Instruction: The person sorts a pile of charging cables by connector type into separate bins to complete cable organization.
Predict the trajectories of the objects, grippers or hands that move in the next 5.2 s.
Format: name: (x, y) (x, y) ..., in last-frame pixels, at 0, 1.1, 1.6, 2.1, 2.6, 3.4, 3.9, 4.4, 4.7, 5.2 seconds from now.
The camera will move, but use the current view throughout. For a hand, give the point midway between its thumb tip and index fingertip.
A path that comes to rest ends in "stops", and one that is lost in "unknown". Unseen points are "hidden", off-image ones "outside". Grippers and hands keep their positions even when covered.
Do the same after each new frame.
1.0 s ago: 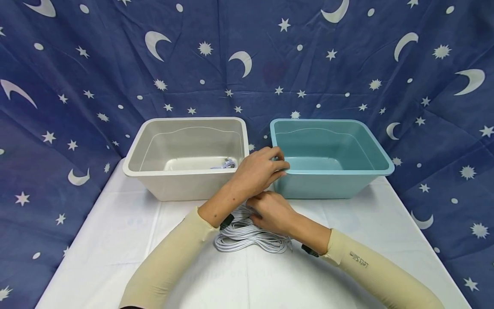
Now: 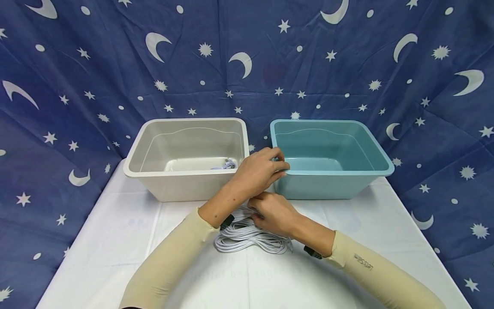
small coiled white charging cable: (244, 212) (254, 214) (270, 214) (283, 206) (298, 192) (316, 164) (307, 168) hidden hidden hidden
right hand: (252, 214) (272, 212) (287, 208) (302, 201) (317, 188) (333, 164) (330, 161) (326, 169) (322, 174) (309, 186)

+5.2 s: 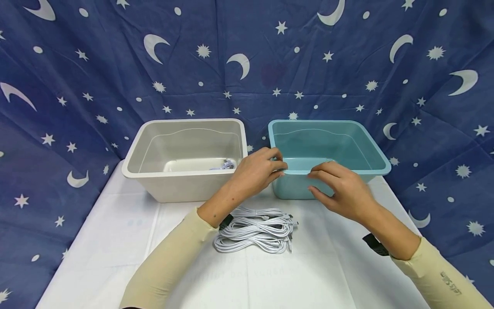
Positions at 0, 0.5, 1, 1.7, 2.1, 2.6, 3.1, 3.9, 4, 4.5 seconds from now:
looped white charging cable: (258, 227) (258, 227) (258, 227) (248, 230) (248, 230) (249, 229) (256, 227) (278, 222) (281, 219) (301, 201)
right hand: (307, 185) (289, 199) (263, 223) (254, 230) (254, 229) (256, 229) (263, 226) (288, 218) (291, 215) (312, 198)

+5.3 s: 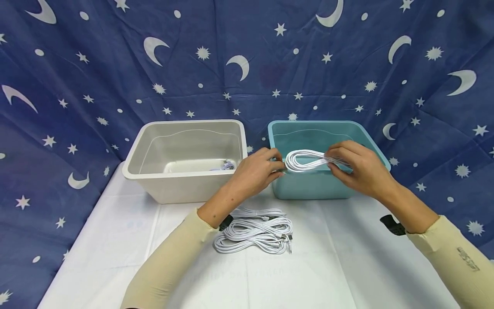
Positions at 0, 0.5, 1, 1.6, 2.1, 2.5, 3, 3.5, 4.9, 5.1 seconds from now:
looped white charging cable: (312, 160) (300, 170) hidden hidden hidden hidden hidden hidden hidden hidden
slim bundled white charging cable: (258, 213) (258, 213) (258, 213) (258, 213) (258, 213) (258, 213) (258, 213) (243, 213) (261, 208) (266, 207)
right hand: (326, 162) (326, 161) (315, 173) (295, 194) (276, 206) (264, 211) (255, 212) (252, 214) (279, 206) (285, 204)

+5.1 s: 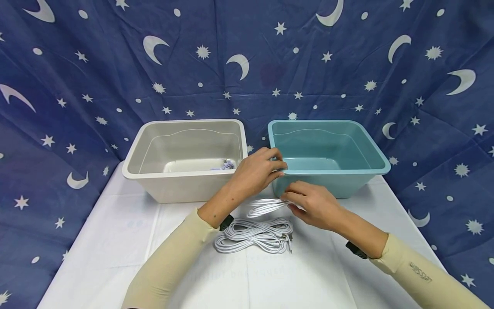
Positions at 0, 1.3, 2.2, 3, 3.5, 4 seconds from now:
slim bundled white charging cable: (269, 207) (293, 190) (313, 158) hidden hidden hidden
right hand: (285, 203) (311, 185) (329, 158) (327, 163) (315, 180) (294, 196)

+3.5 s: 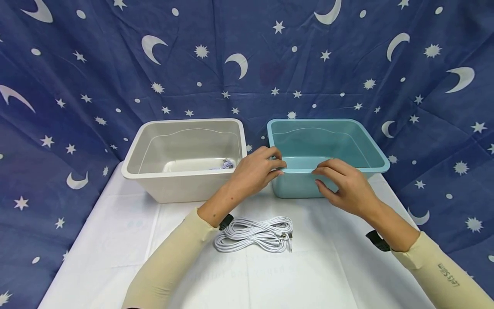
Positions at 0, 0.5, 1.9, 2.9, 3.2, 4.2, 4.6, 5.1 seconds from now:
thick coiled white charging cable: (254, 227) (254, 227) (251, 227) (252, 227) (255, 225) (280, 211) (290, 203) (300, 184)
right hand: (314, 179) (293, 195) (257, 227) (260, 227) (265, 224) (291, 210) (304, 202) (314, 183)

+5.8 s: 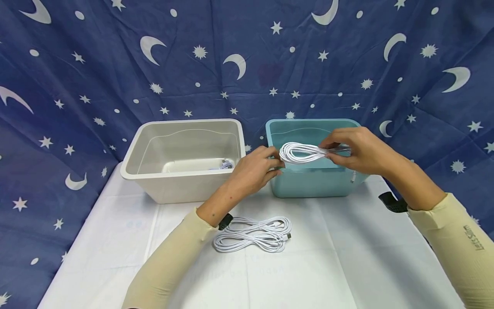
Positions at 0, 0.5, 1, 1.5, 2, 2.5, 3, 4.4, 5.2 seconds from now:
right hand: (323, 154) (318, 148) (317, 156) (314, 167) (308, 179) (298, 193) (281, 203) (255, 225) (255, 226)

